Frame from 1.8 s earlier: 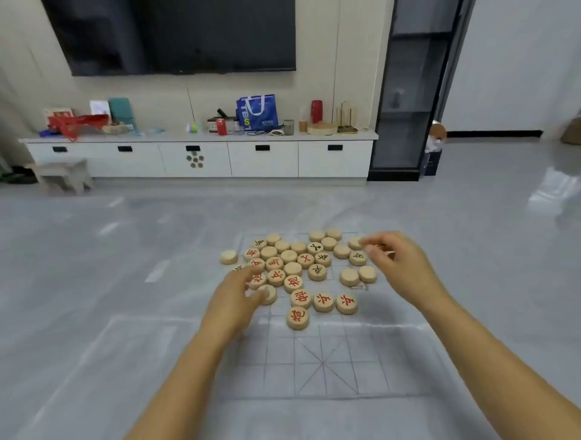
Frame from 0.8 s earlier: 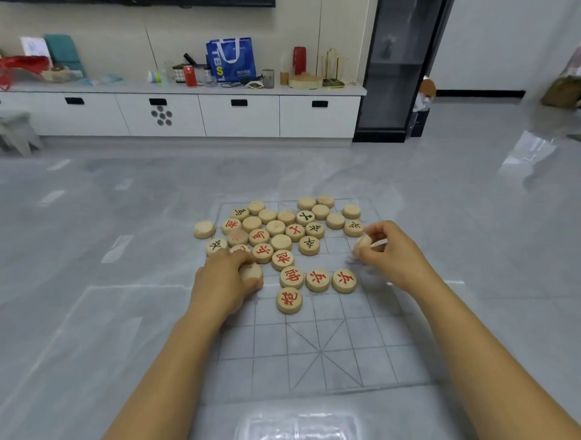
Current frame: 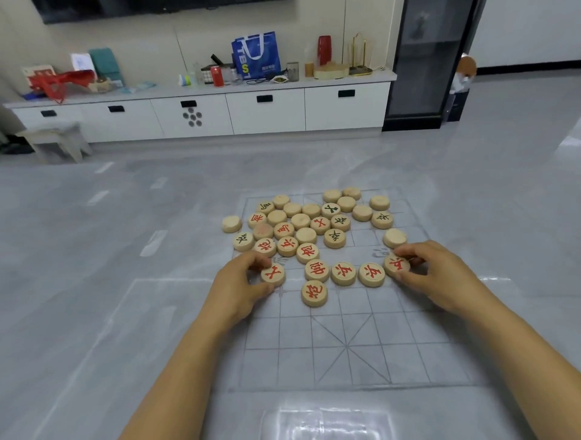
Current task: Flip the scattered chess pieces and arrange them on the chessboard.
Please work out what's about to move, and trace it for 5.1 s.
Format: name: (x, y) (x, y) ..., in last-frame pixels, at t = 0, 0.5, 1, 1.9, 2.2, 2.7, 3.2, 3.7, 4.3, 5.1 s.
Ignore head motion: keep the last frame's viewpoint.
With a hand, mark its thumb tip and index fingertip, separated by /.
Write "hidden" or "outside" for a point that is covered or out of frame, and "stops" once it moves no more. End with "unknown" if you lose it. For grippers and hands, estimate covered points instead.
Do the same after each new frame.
wooden chess piece, black cannon: (394, 238) (394, 238) (408, 244) (374, 249) stops
wooden chess piece, red chariot: (306, 236) (306, 236) (306, 236) (306, 236) (308, 235) (277, 243) (294, 268) (302, 274) stops
left hand: (274, 281)/(273, 262) (248, 254)/(245, 242) (249, 252)/(248, 229) (266, 237)/(265, 224) (312, 230)/(298, 225) (289, 244)/(279, 229) (295, 272)/(290, 239) (231, 225)/(226, 215) (233, 234)/(219, 222) (273, 226)/(276, 217)
right hand: (390, 266)/(390, 246) (404, 235)/(392, 218) (400, 248)/(400, 226) (383, 250)/(383, 238) (384, 242)/(378, 233) (384, 243)/(374, 228) stops

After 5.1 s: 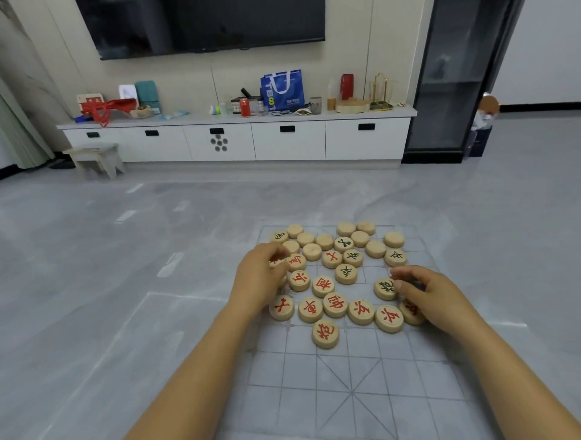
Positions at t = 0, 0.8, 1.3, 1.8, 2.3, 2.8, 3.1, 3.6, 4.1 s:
wooden chess piece, black cannon: (290, 247) (290, 247) (290, 247) (273, 249) (262, 291) (268, 286) (264, 287) (226, 278) (237, 285)
wooden chess piece, black chariot: (376, 249) (376, 249) (374, 249) (397, 254) (402, 285) (414, 280) (411, 280) (401, 267) (373, 272)
left hand: (285, 258)/(288, 249) (278, 245)/(278, 238) (292, 245)/(293, 231) (285, 251)/(271, 239) (269, 295)/(261, 273) (272, 285)/(265, 265) (270, 287)/(261, 269) (232, 277)/(221, 266) (227, 279)/(236, 264)
right hand: (394, 280)/(387, 269) (405, 266)/(399, 257) (371, 249)/(377, 237) (389, 256)/(397, 239) (392, 293)/(396, 268) (411, 289)/(415, 266) (407, 288)/(412, 266) (398, 273)/(406, 252) (376, 254)/(377, 244)

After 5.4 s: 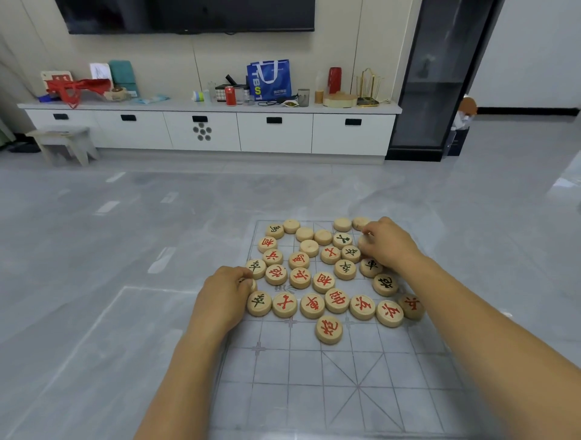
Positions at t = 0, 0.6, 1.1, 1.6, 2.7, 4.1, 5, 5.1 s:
wooden chess piece, black soldier: (259, 303) (256, 325) (300, 377) (334, 394) stops
wooden chess piece, black cannon: (249, 285) (238, 312) (281, 363) (307, 369) stops
wooden chess piece, red chariot: (364, 239) (374, 346) (380, 342) (375, 328) stops
wooden chess piece, black general: (323, 237) (323, 237) (323, 237) (323, 237) (289, 341) hidden (290, 342) (290, 342)
wooden chess piece, red horse: (309, 248) (309, 248) (309, 248) (309, 248) (309, 248) (354, 319) (406, 317) (409, 316)
wooden chess piece, black elephant: (304, 234) (304, 234) (304, 234) (304, 234) (304, 234) (304, 234) (285, 243) (283, 245)
left hand: (246, 274)/(252, 267) (261, 334)/(262, 304) (312, 384)/(309, 338) (305, 230)/(310, 220) (291, 355)/(294, 324) (360, 331)/(352, 291) (299, 234)/(311, 223) (297, 231)/(303, 228)
right hand: (363, 236)/(362, 227) (373, 359)/(369, 328) (377, 349)/(373, 317) (373, 313)/(376, 297) (373, 324)/(371, 301) (354, 344)/(351, 291) (396, 316)/(397, 282) (400, 314)/(400, 283)

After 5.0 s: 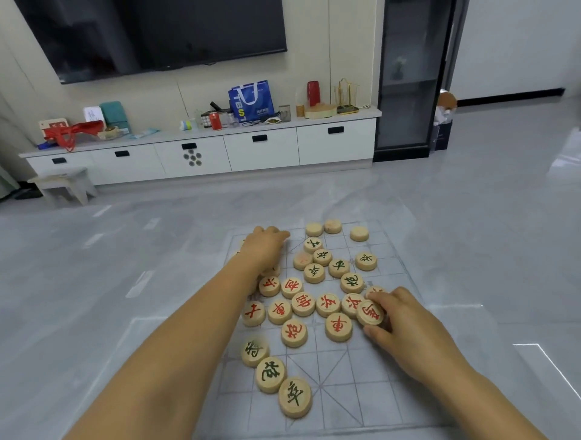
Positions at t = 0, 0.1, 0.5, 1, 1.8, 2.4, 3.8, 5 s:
wooden chess piece, red horse: (369, 313) (373, 311) (376, 323) (371, 321) stops
wooden chess piece, black elephant: (253, 255) (250, 256) (239, 262) (227, 316) (232, 325) (235, 329) stops
wooden chess piece, black horse: (360, 233) (360, 233) (360, 233) (360, 233) (360, 233) (359, 234) (343, 360) (343, 359)
left hand: (272, 244)/(285, 232) (271, 241)/(278, 238) (247, 269)/(243, 249) (234, 321)/(230, 299) (224, 314)/(238, 309) (231, 299)/(242, 302) (230, 307)/(238, 300) (314, 232)/(311, 221)
right hand: (358, 313)/(359, 279) (362, 310)/(363, 279) (364, 326)/(371, 299) (356, 323)/(361, 296) (363, 305)/(365, 288) (359, 228)/(360, 217) (336, 372)/(338, 330) (344, 311)/(344, 297)

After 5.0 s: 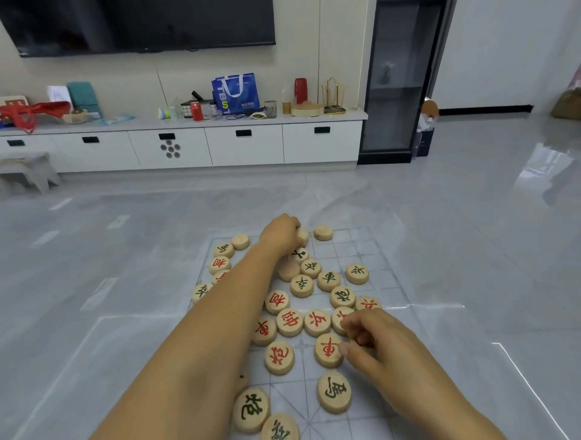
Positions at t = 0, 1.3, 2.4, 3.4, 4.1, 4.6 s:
wooden chess piece, black elephant: (301, 236) (374, 393) (356, 402) stops
wooden chess piece, black chariot: (241, 241) (241, 241) (246, 239) (310, 388) (328, 431) (328, 432)
left hand: (301, 238)/(297, 226) (200, 327)/(205, 316) (246, 234)/(249, 226) (275, 368)/(291, 347) (205, 338)/(204, 322) (209, 329)/(206, 312)
right hand: (336, 334)/(337, 319) (362, 415)/(366, 378) (343, 364)/(350, 358) (309, 419)/(298, 378) outside/(307, 400) (343, 258)/(338, 248)

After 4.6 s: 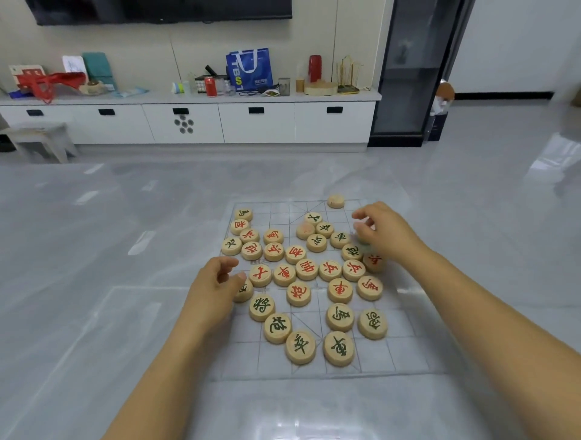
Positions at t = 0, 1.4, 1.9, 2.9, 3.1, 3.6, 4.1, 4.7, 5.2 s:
wooden chess piece, red soldier: (374, 261) (374, 261) (374, 261) (374, 261) (374, 261) (374, 261) (374, 261) (394, 268) (388, 274)
wooden chess piece, black cannon: (352, 252) (352, 252) (352, 252) (352, 252) (352, 252) (352, 252) (352, 252) (381, 272) (407, 290)
wooden chess piece, black elephant: (242, 289) (242, 289) (242, 295) (255, 346) stops
wooden chess piece, black advisor: (336, 201) (407, 316) (398, 328) (374, 341) stops
wooden chess piece, black soldier: (231, 246) (231, 246) (233, 277) (249, 317) (252, 319) (252, 319) hidden hidden hidden
wooden chess piece, black soldier: (366, 235) (366, 235) (366, 235) (366, 235) (366, 232) (418, 305) (363, 313) stops
left hand: (242, 269)/(238, 257) (231, 260)/(230, 243) (235, 274)/(240, 269) (248, 282)/(259, 272) (253, 282)/(262, 269) (260, 297)/(267, 276) (267, 297)/(275, 276) (271, 299)/(274, 272) (282, 303)/(284, 273)
right hand: (355, 219)/(351, 212) (398, 323)/(398, 293) (385, 335)/(380, 294) (363, 236)/(363, 220) (356, 236)/(353, 222) (407, 302)/(425, 317) (380, 307)/(366, 292) (384, 241)/(390, 227) (392, 286)/(399, 276)

